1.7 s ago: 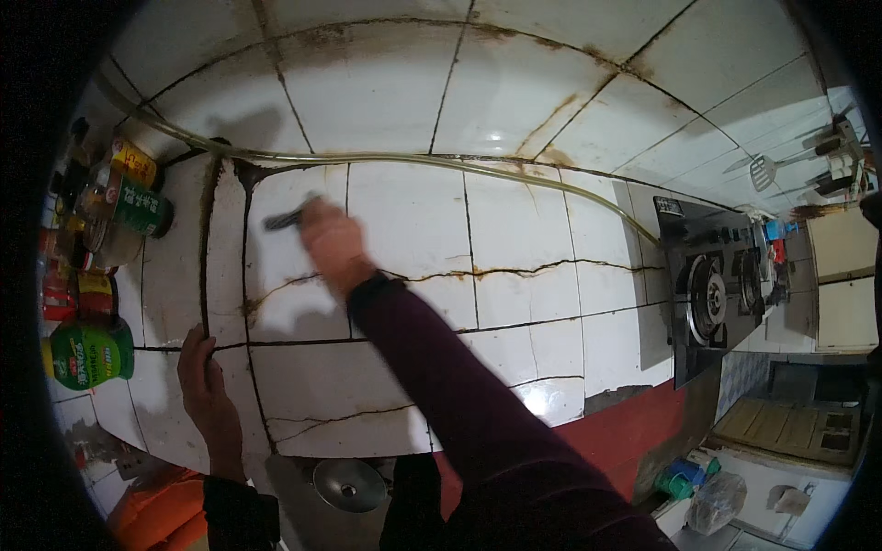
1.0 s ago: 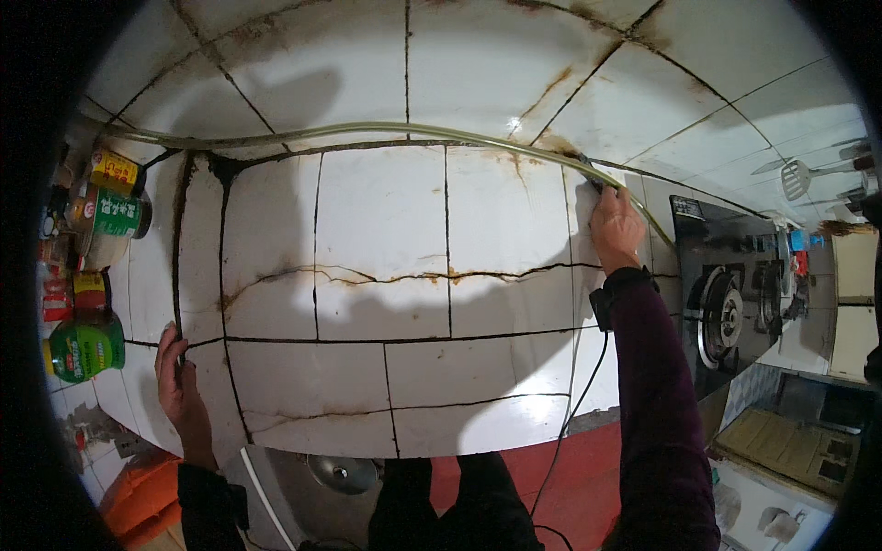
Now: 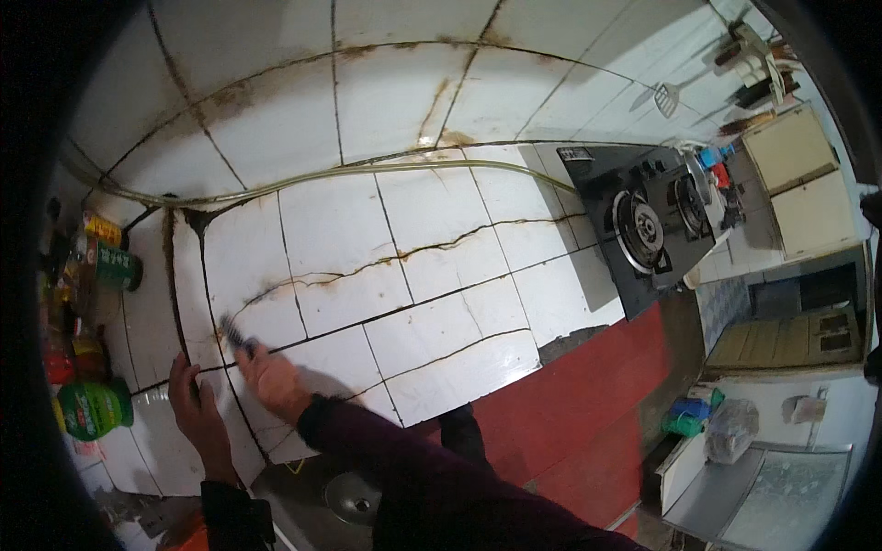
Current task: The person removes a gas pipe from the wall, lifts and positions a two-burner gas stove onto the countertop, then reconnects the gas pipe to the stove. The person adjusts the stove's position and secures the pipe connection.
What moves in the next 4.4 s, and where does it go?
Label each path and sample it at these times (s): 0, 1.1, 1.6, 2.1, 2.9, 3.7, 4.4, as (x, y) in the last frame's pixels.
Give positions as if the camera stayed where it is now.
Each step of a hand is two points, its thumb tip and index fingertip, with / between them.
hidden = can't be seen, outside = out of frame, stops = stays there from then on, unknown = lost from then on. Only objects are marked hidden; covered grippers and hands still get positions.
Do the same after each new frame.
black-and-white checkered cloth: (234, 335) (484, 240) (259, 386) (593, 285) (471, 365) (315, 425) (336, 404)
left hand: (200, 383)/(195, 365) (198, 386)/(194, 365) (193, 382)/(189, 358) (173, 386)/(177, 362) (180, 385)/(186, 363) (197, 382)/(198, 366) (200, 377)/(198, 365)
right hand: (268, 353)/(263, 341) (481, 278)/(484, 251) (291, 404)/(283, 388) (587, 307)/(591, 288) (497, 389)/(491, 368) (356, 443)/(347, 429) (365, 421)/(355, 411)

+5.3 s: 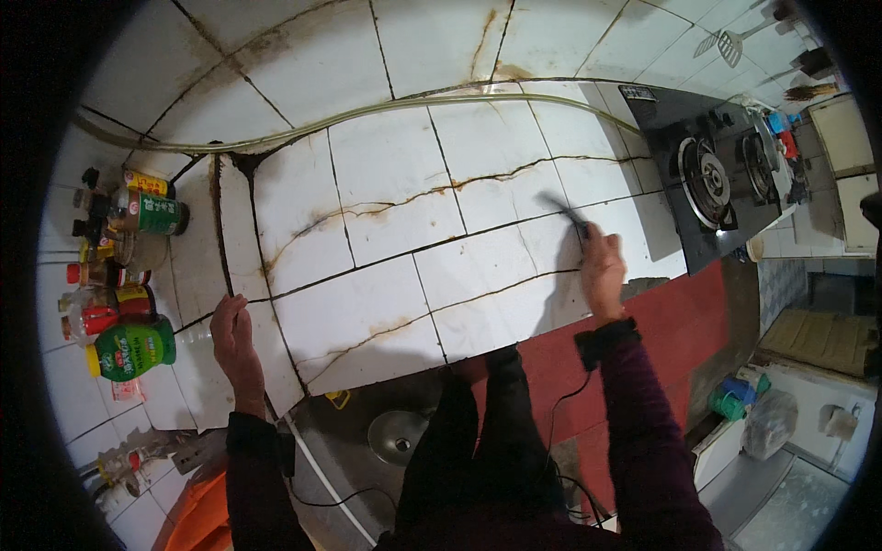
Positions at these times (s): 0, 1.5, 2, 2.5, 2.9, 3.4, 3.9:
black-and-white checkered cloth: (571, 216) (310, 289) (286, 155) (298, 310) (273, 245) (262, 243) (251, 241)
right hand: (577, 243)/(573, 232) (345, 320)/(345, 311) (294, 188)/(294, 173) (306, 358)/(303, 346) (294, 258)/(283, 239) (342, 388)/(336, 381) (258, 255)/(255, 250)

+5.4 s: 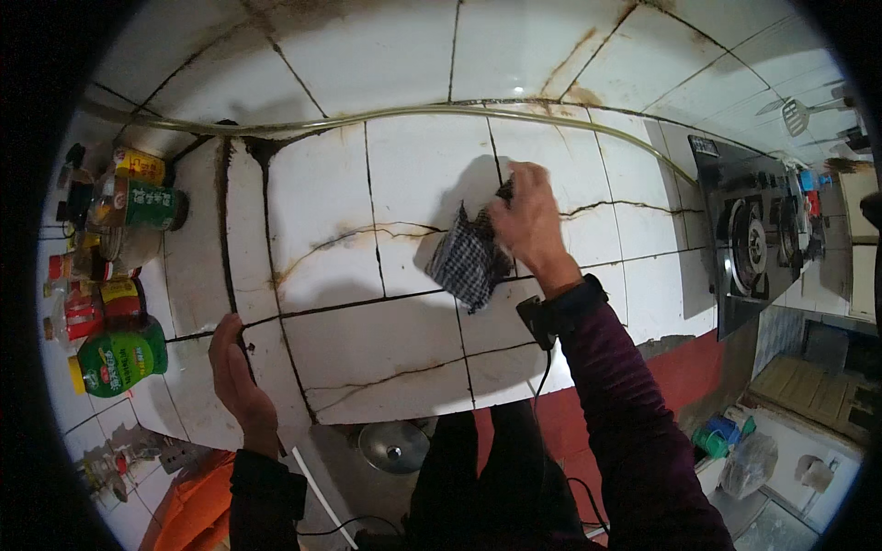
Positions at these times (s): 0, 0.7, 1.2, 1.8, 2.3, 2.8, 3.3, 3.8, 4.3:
black-and-white checkered cloth: (470, 258) (513, 140) (646, 181) (639, 252) (627, 316) (645, 444) (710, 459) (771, 384) (789, 282)
left hand: (229, 350)/(235, 322) (230, 352)/(226, 327) (232, 352)/(226, 326) (233, 329)/(230, 306) (226, 304)/(223, 280) (568, 427)/(564, 400) (727, 368)/(713, 352) (783, 317)/(772, 315) (777, 319)/(771, 314)
right hand: (488, 206)/(507, 174) (496, 151)/(517, 117) (632, 183)/(657, 171) (400, 362)/(413, 321) (608, 341)/(618, 317) (649, 441)/(647, 439) (717, 461)/(716, 452) (772, 387)/(774, 383) (790, 287)/(791, 279)

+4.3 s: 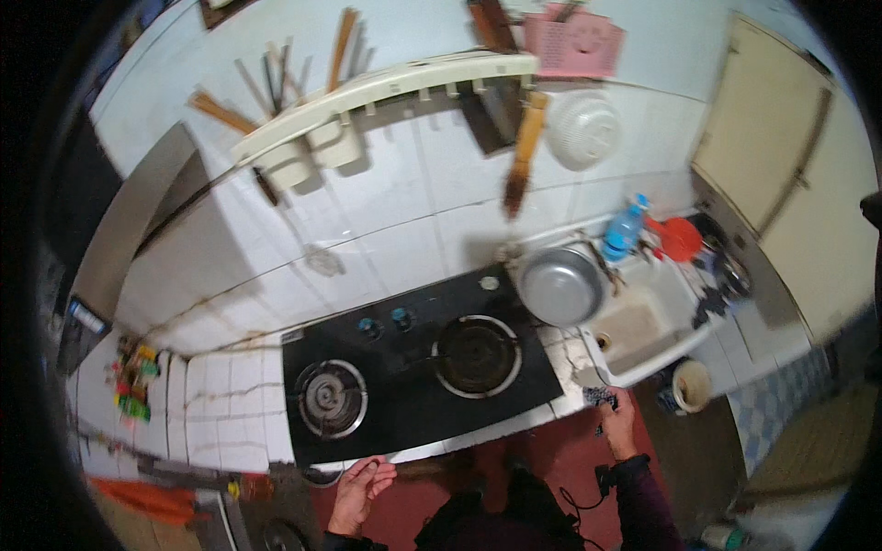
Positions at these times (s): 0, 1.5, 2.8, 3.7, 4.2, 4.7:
black-and-white checkered cloth: (598, 398) (566, 354) hidden hidden hidden hidden
left hand: (374, 463)/(384, 459) (308, 480)/(307, 472) (317, 417)/(314, 415) (300, 428)/(302, 423) (254, 414)/(259, 411) (186, 368)/(190, 366)
right hand: (602, 405)/(605, 392) (575, 351)/(571, 353) (526, 313)/(521, 318) (535, 354)/(526, 356) (496, 354)/(495, 356) (455, 417)/(465, 403)

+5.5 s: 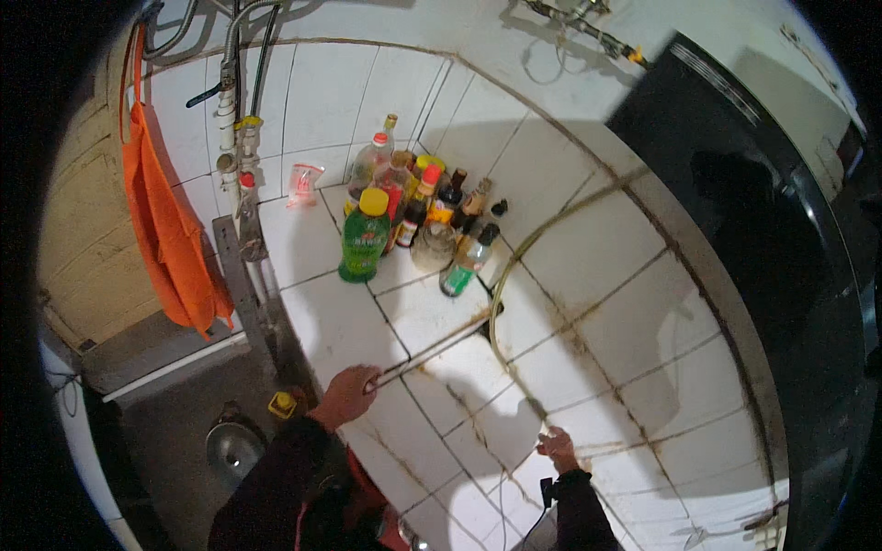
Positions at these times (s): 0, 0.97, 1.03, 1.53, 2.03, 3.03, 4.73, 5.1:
yellow-green gas hose: (502, 358) (504, 321) (503, 321) (511, 320) (502, 322) (556, 276) (527, 368) (527, 368)
left hand: (377, 393)/(377, 372) (372, 393)/(371, 384) (372, 393)/(370, 386) (372, 395)/(372, 389) (372, 396)/(370, 389) (521, 267)/(522, 259) (491, 397)/(490, 388) (498, 515)/(497, 516)
right hand: (542, 438)/(546, 427) (491, 368)/(500, 353) (491, 366)/(498, 356) (500, 352)/(502, 353) (491, 352)/(496, 355) (486, 357)/(497, 350) (515, 488)/(514, 483) outside

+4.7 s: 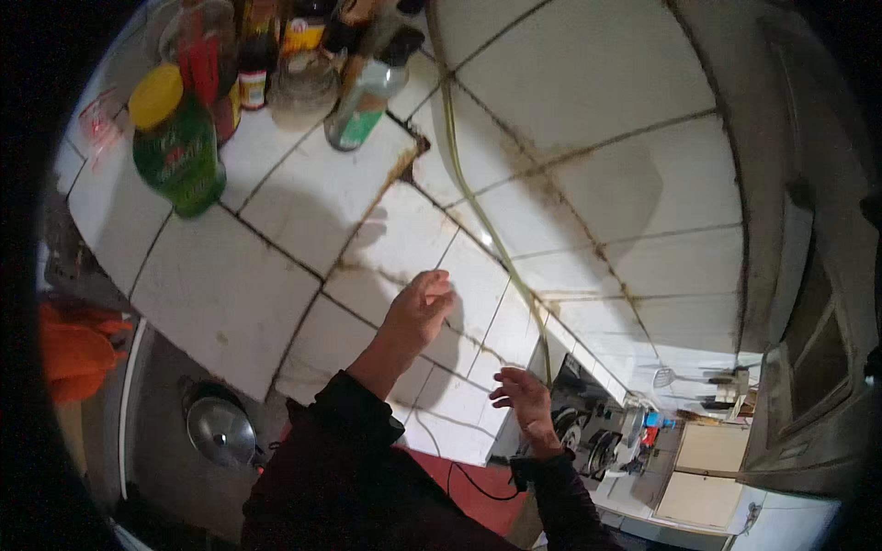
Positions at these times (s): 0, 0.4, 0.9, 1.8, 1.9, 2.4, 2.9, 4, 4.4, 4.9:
black two-burner gas stove: (586, 424) (586, 424) (586, 424) (558, 419) (558, 416) (562, 418) (553, 410) stops
left hand: (450, 290)/(440, 267) (492, 411)/(487, 403) (525, 442)/(503, 422) (465, 422)/(480, 402) (460, 421)/(476, 400) (479, 418)/(484, 400) (455, 419)/(460, 402) (459, 412)/(452, 395) (484, 415)/(464, 409) (460, 337)/(454, 324)
right hand: (501, 378)/(496, 367) (580, 435)/(570, 426) (612, 470)/(598, 469) (603, 450)/(595, 449) (602, 450)/(595, 448) (600, 433)/(594, 430) (600, 425)/(595, 423) (599, 427)/(595, 426) (597, 453)/(595, 451) (577, 421)/(568, 414)

